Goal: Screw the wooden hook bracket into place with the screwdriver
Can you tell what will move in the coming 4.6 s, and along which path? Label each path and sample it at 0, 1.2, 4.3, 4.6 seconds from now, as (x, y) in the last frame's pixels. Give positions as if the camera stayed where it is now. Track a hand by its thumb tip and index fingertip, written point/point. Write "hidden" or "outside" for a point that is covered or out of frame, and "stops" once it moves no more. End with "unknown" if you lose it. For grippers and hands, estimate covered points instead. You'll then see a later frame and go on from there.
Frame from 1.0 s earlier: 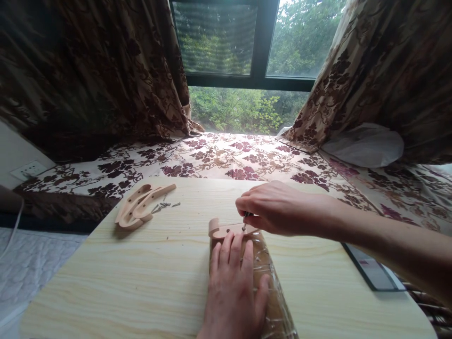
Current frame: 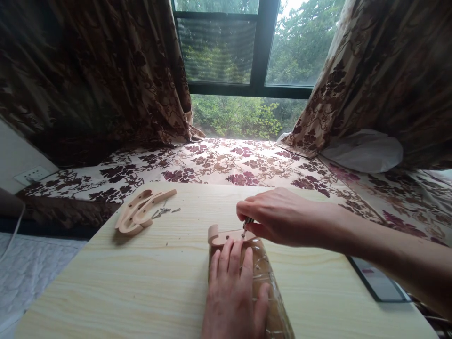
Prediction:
right hand: (251, 225)/(251, 225) (242, 214)/(249, 217) (238, 215)/(251, 221) (244, 220)/(248, 224)

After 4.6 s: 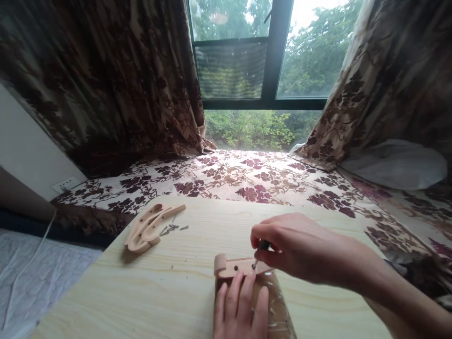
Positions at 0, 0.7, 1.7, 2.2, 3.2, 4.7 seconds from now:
right hand: (257, 251)/(262, 255) (257, 251)/(257, 253) (251, 242)/(258, 241) (256, 244)/(266, 250) (265, 251)/(265, 255) (263, 251)/(264, 251)

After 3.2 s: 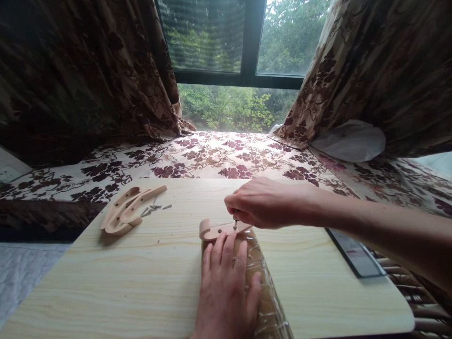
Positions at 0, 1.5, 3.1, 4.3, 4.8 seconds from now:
small black-handled screwdriver: (236, 215) (237, 209) (265, 218) (242, 217) (241, 218)
right hand: (241, 212)/(242, 217) (239, 212)/(241, 213) (262, 228)/(255, 222) (254, 217)/(256, 227) (242, 220)/(249, 228)

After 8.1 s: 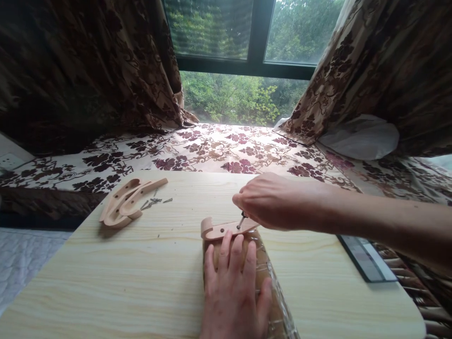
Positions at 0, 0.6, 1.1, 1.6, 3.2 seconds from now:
right hand: (256, 206)/(259, 215) (254, 206)/(256, 216) (252, 208)/(253, 217) (253, 207)/(252, 213) (247, 209)/(250, 210)

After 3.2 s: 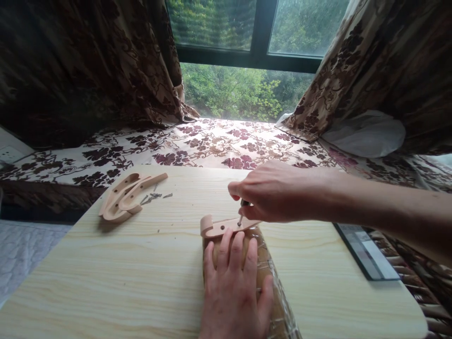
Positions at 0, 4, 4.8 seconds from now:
small black-handled screwdriver: (244, 205) (251, 212) (246, 216)
right hand: (248, 205)/(251, 206) (260, 212)/(273, 221) (246, 215)/(248, 222)

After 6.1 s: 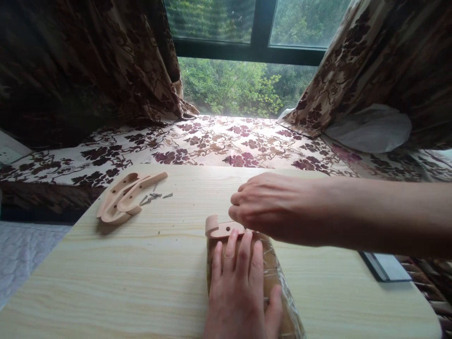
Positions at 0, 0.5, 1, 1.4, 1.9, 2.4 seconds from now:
small black-handled screwdriver: (251, 221) (252, 221) (252, 210) (251, 215) (249, 224) (252, 217)
right hand: (253, 216)/(259, 227) (263, 211)/(263, 221) (259, 209)/(258, 209) (257, 208)/(263, 212) (262, 213)/(266, 225) (266, 210)/(266, 216)

